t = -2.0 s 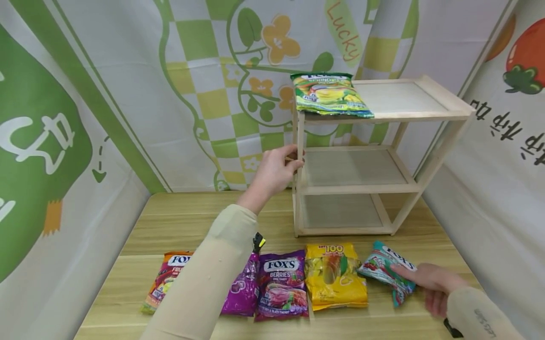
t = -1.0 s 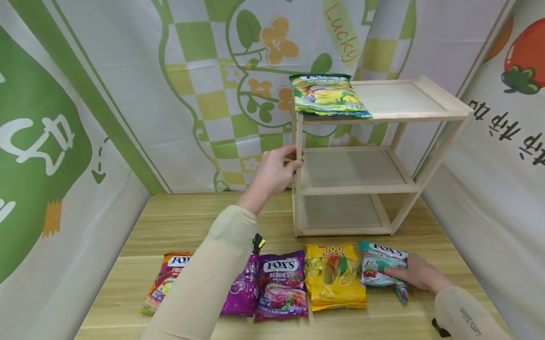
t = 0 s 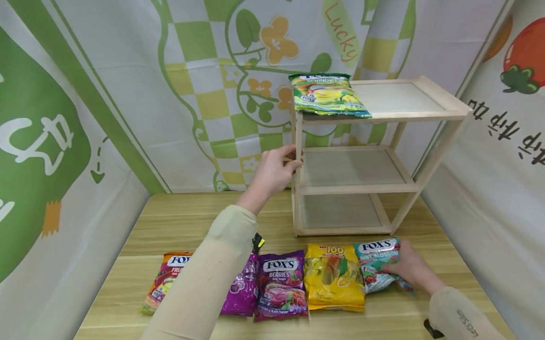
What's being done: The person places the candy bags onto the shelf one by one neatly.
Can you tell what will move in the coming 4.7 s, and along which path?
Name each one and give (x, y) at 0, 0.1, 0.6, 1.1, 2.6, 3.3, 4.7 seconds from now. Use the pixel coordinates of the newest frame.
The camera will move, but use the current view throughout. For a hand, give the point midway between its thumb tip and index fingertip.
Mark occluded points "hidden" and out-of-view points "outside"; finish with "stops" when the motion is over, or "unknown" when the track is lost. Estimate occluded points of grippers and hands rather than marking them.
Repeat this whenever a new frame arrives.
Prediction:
teal Fox's Mint Blossom candy bag: (380, 264) (381, 265) (381, 263) (384, 261) (392, 231) (395, 218) (420, 182)
right hand: (379, 252) (379, 251) (378, 247) (379, 243) (396, 215) (401, 206) (428, 173)

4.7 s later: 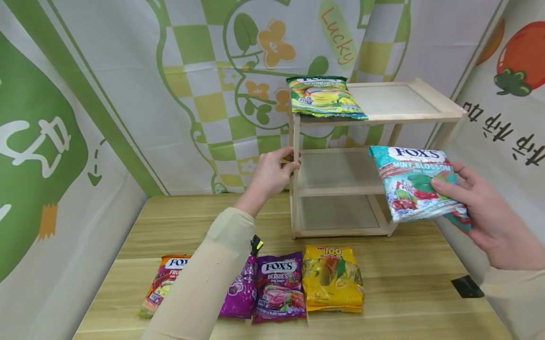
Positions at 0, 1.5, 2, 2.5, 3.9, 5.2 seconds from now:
teal Fox's Mint Blossom candy bag: (416, 183) hidden (424, 118) (415, 114) (421, 105) (425, 104)

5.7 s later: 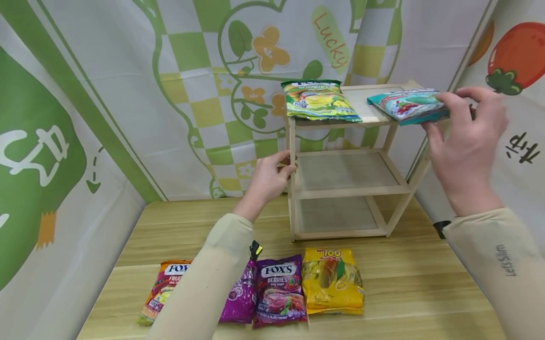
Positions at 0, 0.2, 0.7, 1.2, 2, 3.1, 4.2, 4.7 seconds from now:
teal Fox's Mint Blossom candy bag: (413, 106) (411, 106) (412, 106) (413, 106) (410, 103) (408, 100) stops
right hand: (422, 106) (419, 107) (407, 120) (403, 122) (398, 114) (390, 113) stops

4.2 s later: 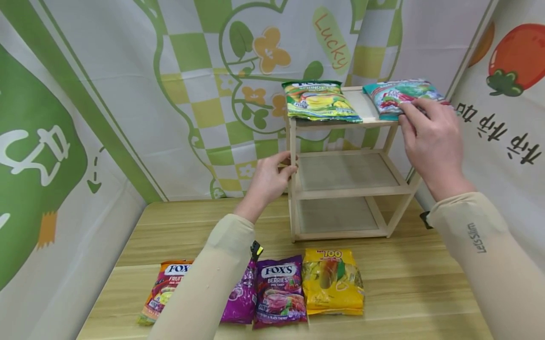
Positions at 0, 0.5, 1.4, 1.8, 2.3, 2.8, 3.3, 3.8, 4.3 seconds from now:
left hand: (288, 162) (288, 162) (288, 161) (288, 162) (288, 162) (287, 162) (287, 162) (265, 177) (240, 188)
right hand: (390, 110) (391, 110) (436, 117) (421, 135) (406, 163) (404, 166) stops

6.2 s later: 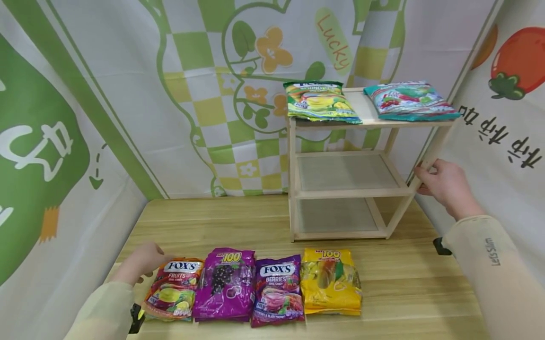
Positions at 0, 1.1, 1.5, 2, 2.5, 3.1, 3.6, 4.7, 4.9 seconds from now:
orange Fox's Fruits candy bag: (173, 288) (173, 288) (173, 287) (173, 287) (175, 285) (174, 281) (172, 269) (188, 257) (193, 256)
left hand: (164, 255) (162, 278) (162, 276) (167, 279) (165, 273) (165, 265) (162, 253) (179, 239) (183, 238)

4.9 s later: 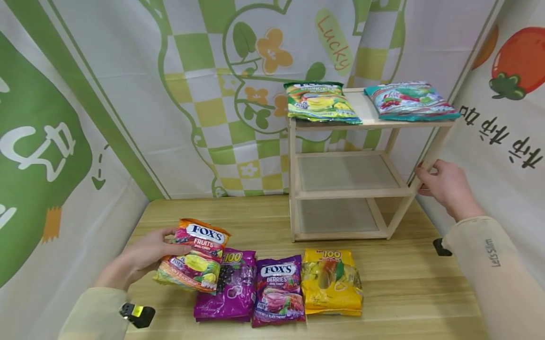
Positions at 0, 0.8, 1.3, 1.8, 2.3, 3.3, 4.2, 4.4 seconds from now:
orange Fox's Fruits candy bag: (194, 256) (214, 252) (230, 248) (244, 246) (263, 242) (296, 234) (315, 223) (319, 221)
left hand: (184, 238) (202, 234) (218, 230) (231, 227) (247, 223) (278, 215) (296, 208) (300, 206)

